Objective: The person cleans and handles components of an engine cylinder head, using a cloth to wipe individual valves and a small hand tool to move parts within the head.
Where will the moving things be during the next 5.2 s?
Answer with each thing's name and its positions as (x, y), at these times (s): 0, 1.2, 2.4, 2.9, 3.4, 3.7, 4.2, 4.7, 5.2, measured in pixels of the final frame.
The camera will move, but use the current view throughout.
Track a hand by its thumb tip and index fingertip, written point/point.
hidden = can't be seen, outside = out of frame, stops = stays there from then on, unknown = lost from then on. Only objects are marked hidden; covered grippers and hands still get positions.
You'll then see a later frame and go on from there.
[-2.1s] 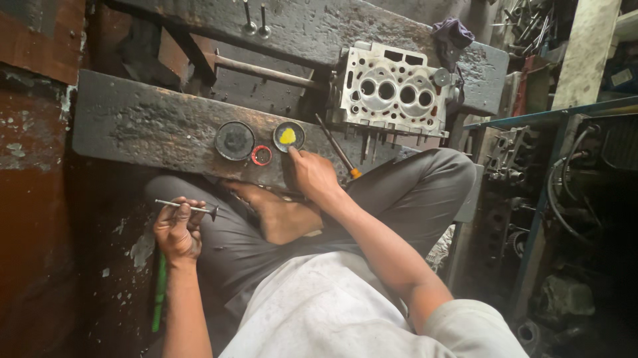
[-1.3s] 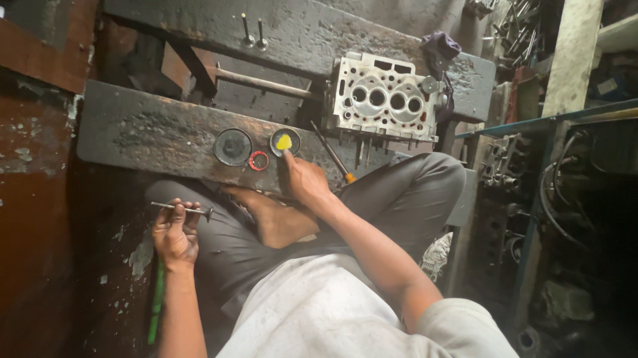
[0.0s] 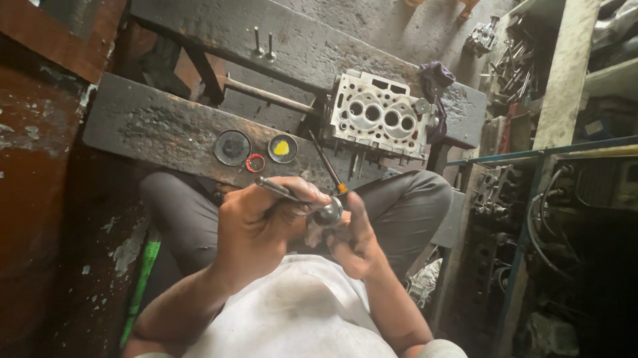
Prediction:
steel engine valve: (301, 198) (314, 203) (321, 205) (318, 203) (316, 200) (314, 195) (298, 193) (112, 199) (114, 203)
left hand: (308, 198)/(312, 194) (321, 207)/(321, 197) (328, 208)/(324, 194) (327, 207)/(320, 195) (327, 201)/(316, 193) (325, 197)/(312, 191) (304, 188)/(290, 191) (124, 188)/(117, 198) (122, 197)/(119, 206)
right hand: (332, 244)/(344, 206) (333, 228)/(356, 208) (340, 230)/(359, 210) (339, 228)/(355, 204) (341, 228)/(327, 203) (336, 231)/(325, 222) (326, 226)/(312, 212) (279, 196)/(255, 163) (272, 186)/(252, 159)

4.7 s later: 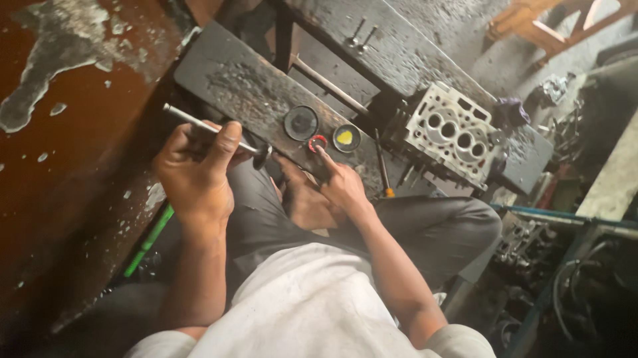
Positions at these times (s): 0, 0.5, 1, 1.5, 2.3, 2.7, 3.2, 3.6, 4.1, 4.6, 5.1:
steel engine valve: (219, 132) (208, 136) (214, 135) (354, 155) (394, 165) (387, 165) (410, 196) (462, 193) (480, 136) (485, 134) (473, 130)
dirty grey rag: hidden hidden hidden hidden hidden hidden hidden (376, 181) (376, 181) (376, 181) (363, 181)
left hand: (233, 125)/(222, 133) (220, 134)/(212, 141) (232, 133)/(221, 136) (355, 165)/(355, 149) (387, 173)/(390, 160) (380, 172)/(388, 164) (403, 194)/(403, 188) (403, 209)/(405, 201) (351, 193)/(349, 184) (363, 199)/(362, 184) (355, 200)/(353, 186)
right hand: (330, 179)/(317, 141) (322, 168)/(312, 136) (328, 168)/(315, 128) (378, 230)/(406, 172) (400, 240)/(411, 173) (403, 240)/(412, 178) (422, 217)/(451, 165) (465, 195)/(527, 185) (466, 141)/(501, 137) (466, 135)/(496, 132) (450, 161)/(489, 135)

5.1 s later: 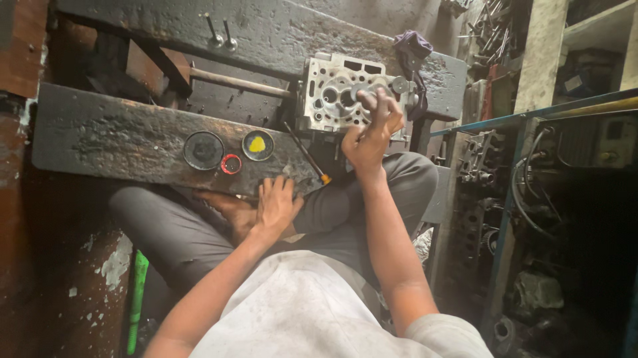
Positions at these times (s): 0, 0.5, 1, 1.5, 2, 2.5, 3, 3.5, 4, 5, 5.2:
dirty grey rag: (294, 178) (267, 198) (279, 205) (271, 185) (278, 198) (321, 195) (291, 183) (328, 198) (357, 113) (350, 108) (328, 176)
valve lapping stick with orange suction cup: (307, 153) (307, 153) (307, 153) (307, 153) (307, 153) (307, 153) (307, 153) (307, 153) (288, 162) (292, 171) (289, 178)
left hand: (298, 198)/(291, 185) (246, 182)/(264, 192) (268, 164)/(281, 168) (252, 151)/(256, 149) (252, 163)/(249, 150) (304, 202)/(303, 192) (288, 167)/(287, 161) (278, 145)/(277, 134) (291, 180)/(279, 168) (299, 186)/(289, 188) (299, 193)/(292, 190)
right hand: (360, 128)/(378, 91) (358, 137)/(381, 95) (282, 241)/(271, 227) (281, 215)/(281, 210) (311, 207)/(313, 209) (347, 182)/(340, 178) (335, 191)/(340, 173) (350, 188)/(344, 190) (352, 137)/(352, 117) (361, 136)/(352, 125) (343, 182)/(333, 163)

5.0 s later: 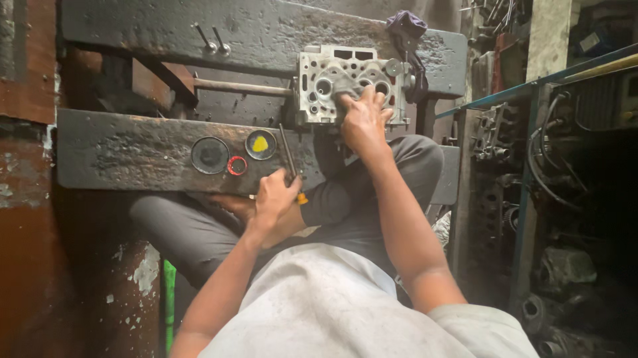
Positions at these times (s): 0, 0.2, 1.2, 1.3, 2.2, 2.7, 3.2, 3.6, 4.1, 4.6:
dirty grey rag: (344, 94) (329, 165) (298, 170) stops
valve lapping stick with orange suction cup: (292, 164) (288, 172) (343, 77) (335, 76) (335, 77) (327, 82) (342, 78) (348, 75) stops
left hand: (300, 178)/(291, 181) (298, 184)/(292, 182) (178, 205)/(156, 205) (160, 215)/(124, 223) (156, 209)/(122, 226) stops
right hand: (357, 121)/(347, 111) (342, 169)/(330, 151) (365, 52)/(368, 72) (364, 46)/(369, 72) (383, 33)/(376, 62) (363, 42)/(365, 70) (334, 99)/(335, 81) (338, 95)/(339, 81) (336, 99)/(340, 78) (337, 98)/(344, 77)

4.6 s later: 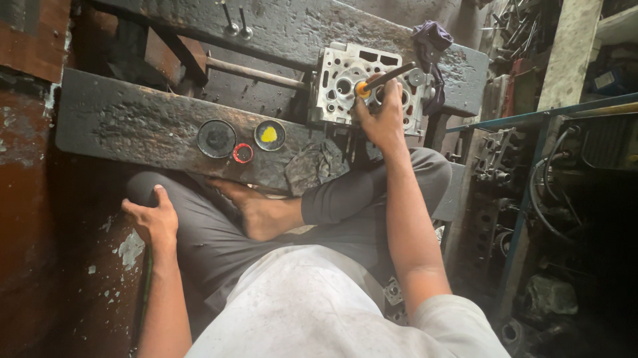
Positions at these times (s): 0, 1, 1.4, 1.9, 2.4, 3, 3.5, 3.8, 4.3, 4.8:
valve lapping stick with orange suction cup: (385, 79) (384, 81) (387, 84) (386, 76) (383, 89) (366, 95) (386, 96) (385, 97) (383, 99) (379, 88)
left hand: (160, 188)/(124, 201) (159, 189)/(122, 202) (157, 192)/(121, 206) (158, 193)/(123, 207) (160, 193)/(124, 207) (284, 133)/(262, 108) (419, 108)/(411, 44) (415, 58)/(418, 13) (424, 119)/(408, 56) (419, 109)/(402, 46)
right hand: (361, 102)/(372, 82) (388, 84)/(397, 63) (400, 71)/(389, 73) (394, 61)/(389, 59) (372, 79)/(386, 79) (392, 29)/(379, 29) (462, 25)/(453, 9) (425, 62)/(414, 45) (447, 39)/(458, 26) (450, 35)/(458, 15)

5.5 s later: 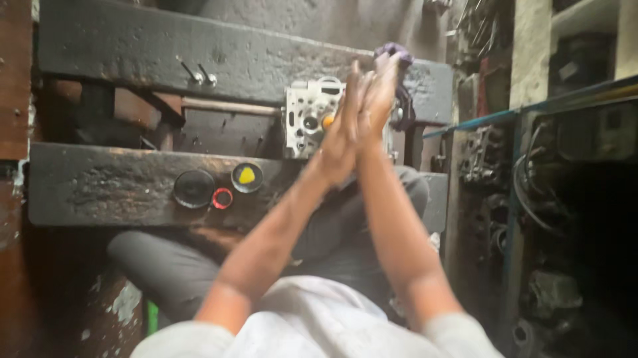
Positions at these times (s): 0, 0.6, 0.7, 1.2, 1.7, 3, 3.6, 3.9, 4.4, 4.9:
valve lapping stick with orange suction cup: (332, 121) (347, 112) (347, 111) (342, 112) hidden (336, 112) (343, 123) (343, 117) (348, 114) (349, 127)
left hand: (359, 97)/(367, 58) (373, 195)/(354, 145) (352, 190)/(337, 148) (238, 118)/(239, 97) (369, 71)/(375, 35) (293, 198)/(273, 168) (234, 223)/(217, 197) (233, 216)/(217, 190) (234, 212)/(218, 189) (314, 185)/(299, 150)
right hand: (386, 79)/(391, 57) (424, 38)/(415, 19) (410, 45)/(384, 33) (358, 60)/(363, 91) (390, 61)/(382, 40) (358, 92)/(351, 77) (350, 110)/(352, 107) (344, 109)/(357, 95) (352, 104)/(362, 101) (337, 118)/(345, 110)

